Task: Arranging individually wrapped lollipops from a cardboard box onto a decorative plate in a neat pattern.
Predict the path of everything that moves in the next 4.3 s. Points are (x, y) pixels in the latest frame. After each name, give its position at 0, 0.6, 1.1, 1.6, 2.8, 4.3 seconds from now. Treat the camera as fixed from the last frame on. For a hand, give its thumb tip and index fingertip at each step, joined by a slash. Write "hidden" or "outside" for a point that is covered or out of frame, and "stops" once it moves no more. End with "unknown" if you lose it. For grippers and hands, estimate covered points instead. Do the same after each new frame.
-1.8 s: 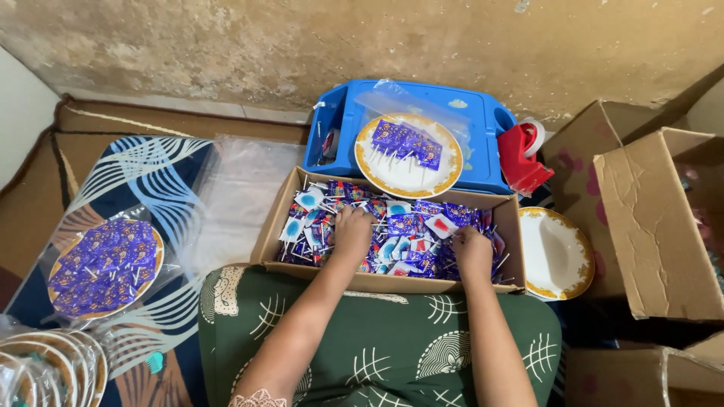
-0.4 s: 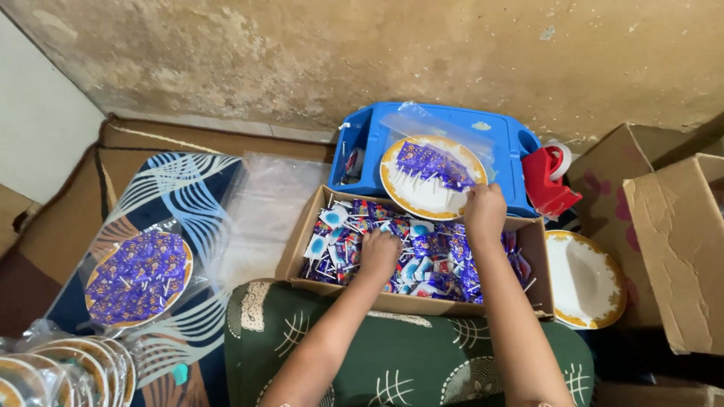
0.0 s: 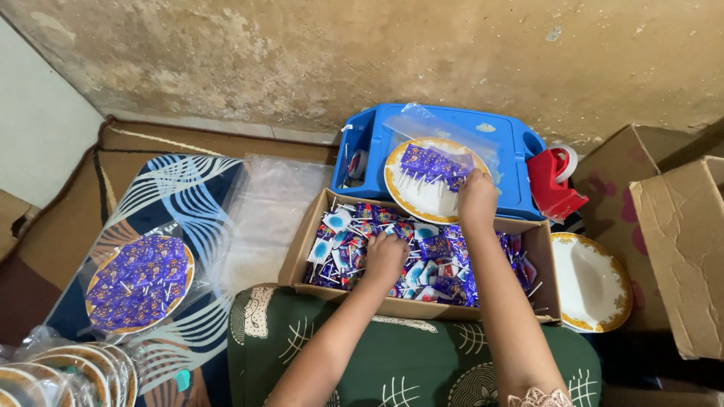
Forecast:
purple wrapped lollipop: hidden hidden (407, 177) (413, 160) stops
left hand: (407, 253)/(406, 253) (420, 244)/(420, 242) (418, 193)/(419, 195) (433, 180)/(429, 175) (424, 274)/(426, 271) (432, 259)/(428, 257)
right hand: (467, 186)/(471, 187) (524, 244)/(527, 253) (497, 245)/(501, 253) (495, 247)/(499, 254) (450, 290)/(450, 278) (462, 286)/(479, 287)

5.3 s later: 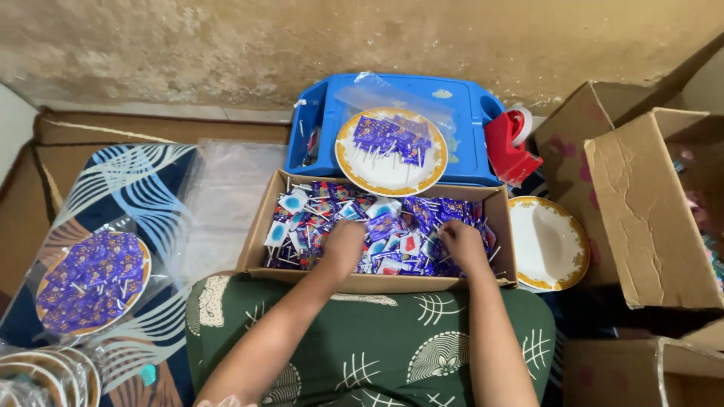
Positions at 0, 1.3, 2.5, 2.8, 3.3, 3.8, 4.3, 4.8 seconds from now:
purple wrapped lollipop: (441, 232) (396, 140) (409, 141) (415, 153) stops
left hand: (354, 236)/(359, 240) (322, 238)/(323, 234) (365, 155)/(357, 133) (351, 183)/(345, 175) (369, 240)/(373, 231) (367, 235)/(371, 227) (406, 226)/(405, 225) (429, 218)/(428, 219)
right hand: (442, 234)/(440, 230) (387, 146)/(395, 137) (390, 150)/(393, 147) (430, 183)/(433, 183) (440, 233)/(437, 228) (450, 222)/(448, 221) (474, 245)/(470, 246) (480, 226)/(482, 226)

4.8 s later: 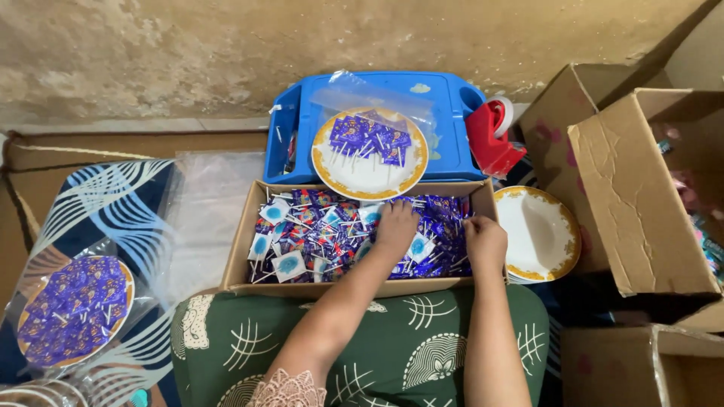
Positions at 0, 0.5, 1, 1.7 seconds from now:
left hand: (414, 218)/(412, 219) (346, 238)/(364, 234) (343, 239)/(344, 229) (371, 236)/(368, 242)
right hand: (465, 223)/(467, 222) (444, 232)/(445, 231) (445, 237)/(443, 235) (425, 232)/(423, 229)

